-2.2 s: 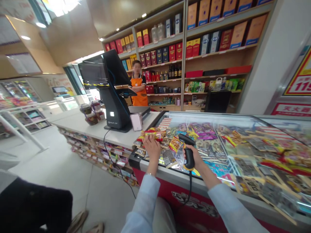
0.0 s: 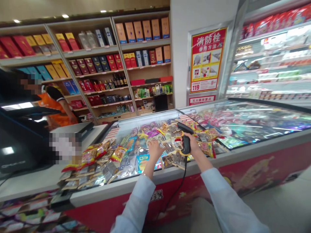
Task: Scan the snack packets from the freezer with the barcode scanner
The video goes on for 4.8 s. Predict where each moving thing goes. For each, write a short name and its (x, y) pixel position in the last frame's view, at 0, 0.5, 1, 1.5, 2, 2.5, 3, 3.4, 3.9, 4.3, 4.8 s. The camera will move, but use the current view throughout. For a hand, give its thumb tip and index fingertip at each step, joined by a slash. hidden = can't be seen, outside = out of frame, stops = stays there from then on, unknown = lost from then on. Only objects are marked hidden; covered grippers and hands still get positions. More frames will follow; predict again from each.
black and yellow barcode scanner: (186, 137) (187, 138) (183, 137) (176, 138) (174, 140) (176, 139) (162, 135) (143, 143) (136, 148) stops
small clear packet of brown snack: (168, 147) (169, 139) (156, 130) (144, 127) (142, 129) (141, 131) (113, 136) (100, 149) (101, 153) (103, 152) (104, 152)
left hand: (165, 146)/(158, 141) (171, 149)/(163, 139) (158, 136)/(150, 130) (144, 134)/(143, 129) (142, 133)/(140, 129) (142, 134)/(141, 128) (117, 138)/(116, 132) (104, 148)/(106, 142) (112, 156)/(114, 149) stops
right hand: (183, 133)/(183, 135) (185, 134)/(184, 138) (180, 132)/(180, 135) (172, 137)/(173, 139) (169, 140)/(173, 142) (170, 138)/(174, 140) (156, 133)/(159, 136) (139, 140)/(141, 143) (133, 146)/(134, 148) stops

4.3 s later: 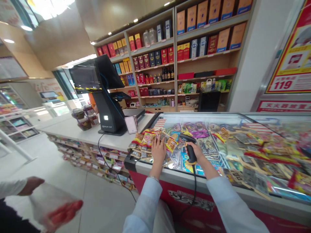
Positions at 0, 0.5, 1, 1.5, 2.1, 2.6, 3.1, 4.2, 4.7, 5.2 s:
black and yellow barcode scanner: (190, 147) (190, 147) (206, 145) (274, 150) (290, 167) (282, 167) (283, 168) (283, 169) (275, 164) (199, 146)
small dark snack packet with tan edges: (237, 177) (237, 177) (237, 177) (237, 177) (239, 176) (226, 160) (219, 137) (222, 137) (211, 130) (155, 132)
left hand: (164, 144)/(165, 138) (163, 144)/(164, 138) (168, 142)/(167, 136) (210, 142)/(209, 135) (238, 187)/(239, 170) (224, 166)/(231, 159) (217, 134)/(223, 136) (216, 134)/(222, 137) (209, 132)/(209, 128) (158, 134)/(153, 129)
right hand: (186, 143)/(187, 146) (186, 143)/(187, 146) (201, 141)/(202, 144) (267, 144)/(268, 148) (282, 159)/(284, 163) (275, 160)/(274, 164) (276, 159)/(274, 166) (274, 160)/(271, 165) (267, 157)/(264, 160) (195, 142)/(195, 145)

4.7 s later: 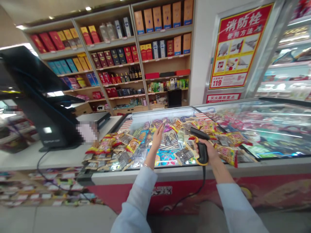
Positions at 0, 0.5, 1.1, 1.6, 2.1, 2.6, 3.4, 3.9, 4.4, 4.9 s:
black and yellow barcode scanner: (201, 143) (153, 142) (145, 144) (145, 144) (144, 144) (159, 136) (211, 139) (209, 140) (207, 142) (201, 137)
small dark snack packet with tan edges: (162, 126) (112, 137) (103, 142) (103, 143) (104, 144) hidden hidden hidden hidden hidden
grey snack packet with tan edges: (185, 155) (185, 155) (185, 155) (185, 155) (185, 155) (185, 155) (185, 155) (186, 143) (172, 123) (168, 121)
left hand: (162, 127)/(163, 124) (116, 138)/(111, 134) (107, 144)/(104, 139) (107, 144)/(99, 139) (107, 144)/(101, 139) (118, 135)/(116, 129) (184, 151)/(180, 138) (185, 148)/(186, 135) (172, 127)/(173, 122) (168, 127)/(168, 120)
right hand: (197, 139)/(196, 141) (150, 139)/(151, 142) (142, 141)/(142, 145) (142, 141)/(143, 145) (142, 140)/(142, 144) (157, 133)/(157, 137) (208, 134)/(207, 137) unknown

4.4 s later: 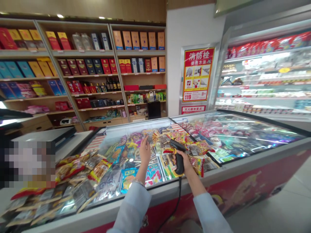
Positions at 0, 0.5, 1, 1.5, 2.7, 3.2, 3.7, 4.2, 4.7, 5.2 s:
black and yellow barcode scanner: (179, 155) (173, 150) (174, 153) (174, 153) (119, 171) (113, 175) (114, 175) (135, 166) (180, 154) (188, 154)
grey snack packet with tan edges: (147, 137) (142, 135) (142, 136) (142, 135) (50, 187) (48, 201) (45, 200) (57, 193) hidden hidden
left hand: (147, 142)/(148, 136) (143, 141)/(143, 135) (143, 141)/(143, 135) (144, 141)/(143, 135) (60, 183)/(54, 181) (56, 194)/(56, 193) (53, 197)/(47, 195) (69, 182)/(59, 180) (143, 152)/(140, 144) (160, 146)/(159, 149)
right hand: (175, 150)/(176, 155) (169, 148)/(171, 152) (169, 151)/(172, 154) (169, 152)/(172, 155) (115, 167)/(116, 171) (109, 172)/(111, 175) (110, 171)/(112, 175) (130, 163)/(131, 166) (175, 151)/(178, 154) (184, 150)/(185, 154)

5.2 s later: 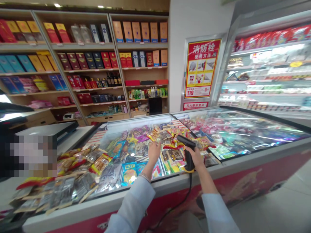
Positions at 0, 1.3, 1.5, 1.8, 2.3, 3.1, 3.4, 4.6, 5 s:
black and yellow barcode scanner: (188, 151) (187, 156) (187, 155) (188, 152) (144, 157) (117, 167) (117, 168) (126, 161) (168, 144)
small clear snack packet with tan edges: (159, 138) (153, 130) (153, 129) (148, 129) (79, 142) (48, 167) (60, 164) (61, 160) hidden
left hand: (159, 142)/(159, 145) (151, 137)/(153, 140) (151, 137)/(153, 140) (145, 136)/(148, 138) (75, 151)/(80, 153) (59, 172)/(59, 165) (69, 164)/(69, 157) (68, 161)/(68, 156) (117, 142)/(116, 136)
right hand: (184, 146)/(185, 150) (183, 151)/(184, 155) (183, 151)/(184, 155) (182, 148)/(183, 151) (139, 154)/(141, 156) (114, 164)/(114, 169) (113, 165)/(114, 169) (124, 158)/(125, 161) (165, 141)/(166, 144)

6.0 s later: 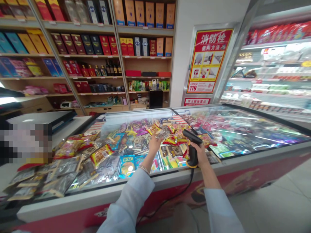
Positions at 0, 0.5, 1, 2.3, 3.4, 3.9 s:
black and yellow barcode scanner: (192, 146) (189, 150) (189, 149) (123, 152) (121, 155) (121, 154)
small clear snack packet with tan edges: (161, 135) (156, 125) (157, 124) (58, 155) (50, 175) (46, 178)
left hand: (162, 138)/(157, 135) (155, 132)/(156, 124) (155, 132)/(157, 123) (54, 161)/(57, 154) (48, 173)/(49, 167) (43, 178)/(47, 171)
right hand: (189, 142)/(190, 146) (184, 145)/(185, 148) (184, 146)/(185, 149) (119, 149)/(121, 152) (118, 151)/(119, 155) (119, 151)/(119, 155)

